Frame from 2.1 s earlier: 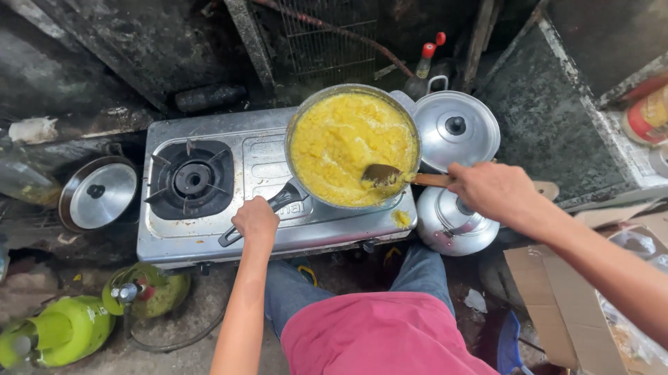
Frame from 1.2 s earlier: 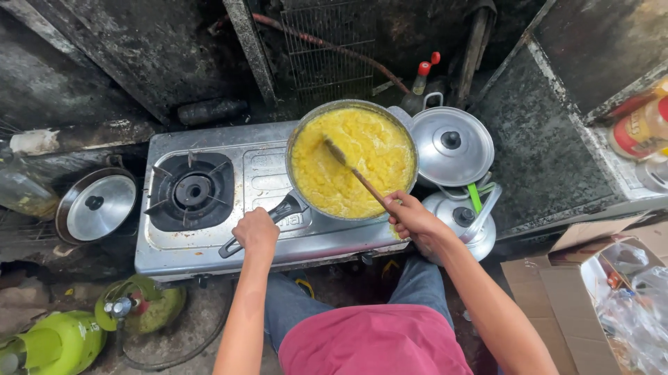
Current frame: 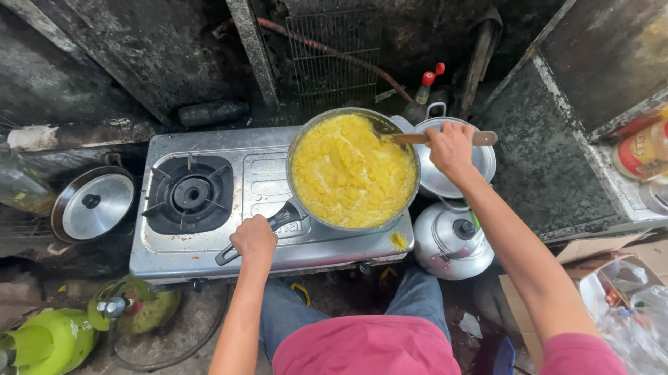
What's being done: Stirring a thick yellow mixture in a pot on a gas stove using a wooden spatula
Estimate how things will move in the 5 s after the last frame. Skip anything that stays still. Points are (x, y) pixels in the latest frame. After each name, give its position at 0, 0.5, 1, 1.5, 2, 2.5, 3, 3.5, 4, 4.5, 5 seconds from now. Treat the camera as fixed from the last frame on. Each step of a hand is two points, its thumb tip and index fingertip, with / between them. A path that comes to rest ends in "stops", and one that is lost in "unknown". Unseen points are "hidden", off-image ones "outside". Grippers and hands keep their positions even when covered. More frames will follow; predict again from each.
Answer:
wooden spatula: (428, 139) (415, 142) (439, 152) (420, 162) (445, 130) (449, 191) (409, 205) (391, 199) (406, 185) (467, 185) (395, 219)
right hand: (430, 143)/(429, 137) (439, 134)/(434, 135) (449, 155)/(447, 151) (432, 167)/(432, 160) (457, 130)/(453, 123) (448, 197)/(448, 189) (412, 207)/(412, 203) (421, 204)/(424, 222) (436, 195)/(438, 214) (480, 189)/(481, 178) (398, 227)/(402, 226)

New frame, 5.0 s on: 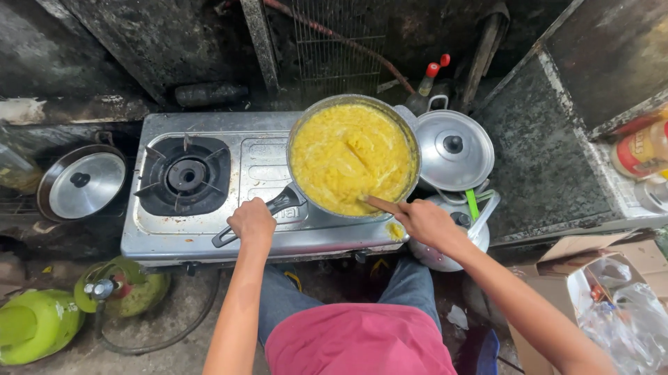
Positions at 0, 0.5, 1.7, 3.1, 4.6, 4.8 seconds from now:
wooden spatula: (395, 208) (375, 200) (440, 173) (412, 140) (389, 199) (383, 195)
right hand: (397, 216)/(401, 216) (386, 206)/(383, 204) (460, 185)/(464, 186) (430, 140)/(433, 135) (386, 202)/(397, 204) (382, 197)/(391, 194)

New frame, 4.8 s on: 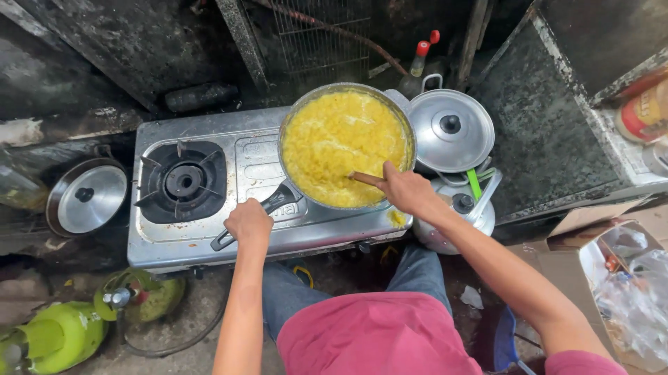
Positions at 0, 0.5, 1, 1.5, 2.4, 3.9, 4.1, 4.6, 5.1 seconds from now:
wooden spatula: (380, 183) (378, 170) (416, 159) (410, 192) (377, 163) (349, 179) (352, 181) (366, 180) (418, 181)
right hand: (378, 186)/(388, 182) (403, 169)/(407, 177) (456, 165)/(450, 165) (411, 196)/(417, 199) (401, 173)/(393, 175) (360, 188)/(353, 183) (362, 189)/(358, 184) (384, 190)/(375, 183) (443, 205)/(438, 193)

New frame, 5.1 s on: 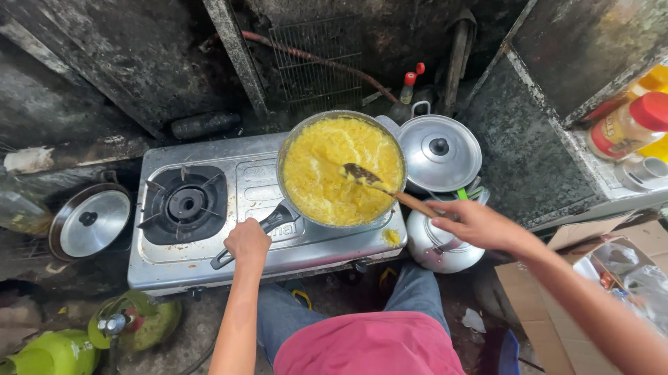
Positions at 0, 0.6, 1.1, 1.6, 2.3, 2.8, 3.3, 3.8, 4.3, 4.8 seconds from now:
wooden spatula: (405, 199) (423, 150) (398, 156) (451, 142) (394, 133) (379, 145) (432, 146) (429, 128) (394, 155) (424, 152)
right hand: (429, 221)/(425, 210) (420, 153)/(423, 146) (402, 158)/(407, 153) (463, 136)/(462, 135) (393, 133)/(391, 133) (382, 145)/(387, 138) (440, 145)/(446, 138) (433, 129)/(435, 131) (393, 159)/(397, 155) (439, 147)/(434, 145)

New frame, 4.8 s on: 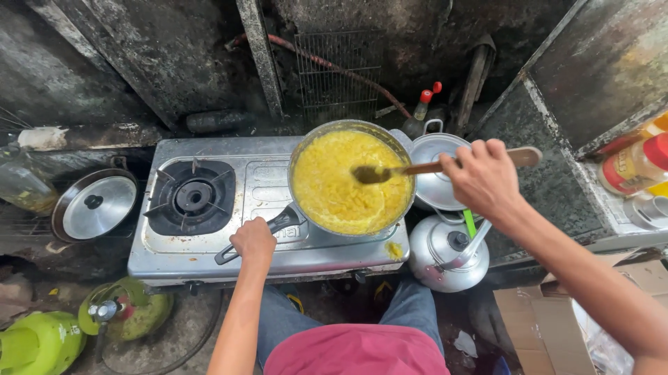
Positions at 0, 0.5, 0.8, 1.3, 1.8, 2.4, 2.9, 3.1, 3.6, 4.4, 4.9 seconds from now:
wooden spatula: (438, 167) (449, 156) (426, 172) (419, 178) (446, 139) (432, 209) (397, 211) (392, 208) (401, 203) (362, 227) (355, 201)
right hand: (453, 163)/(448, 160) (451, 157)/(452, 158) (422, 173)/(423, 172) (424, 178)/(423, 173) (457, 137)/(455, 136) (423, 221)/(429, 208) (398, 217)/(400, 214) (407, 215)/(404, 212) (415, 206)/(418, 223) (376, 239)/(376, 229) (360, 210)/(363, 216)

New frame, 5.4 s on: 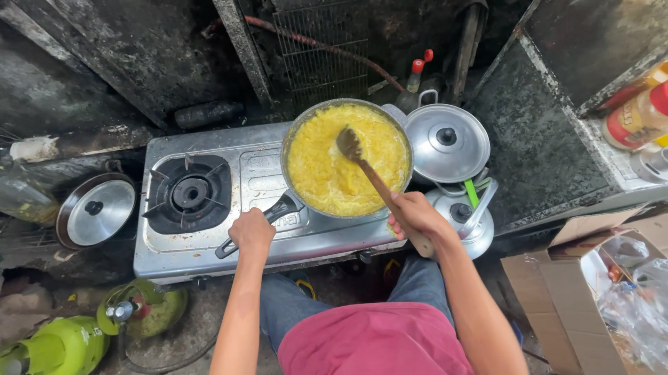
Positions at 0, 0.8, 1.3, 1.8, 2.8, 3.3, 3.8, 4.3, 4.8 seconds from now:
wooden spatula: (381, 189) (444, 149) (411, 141) (408, 154) (408, 141) (410, 152) (459, 120) (401, 150) (401, 152)
right hand: (393, 195)/(385, 210) (448, 151)/(449, 142) (410, 143)/(414, 139) (421, 155)/(424, 149) (402, 143)/(405, 140) (415, 150)/(422, 145) (465, 110)/(474, 118) (394, 151)/(399, 151) (405, 149)/(410, 144)

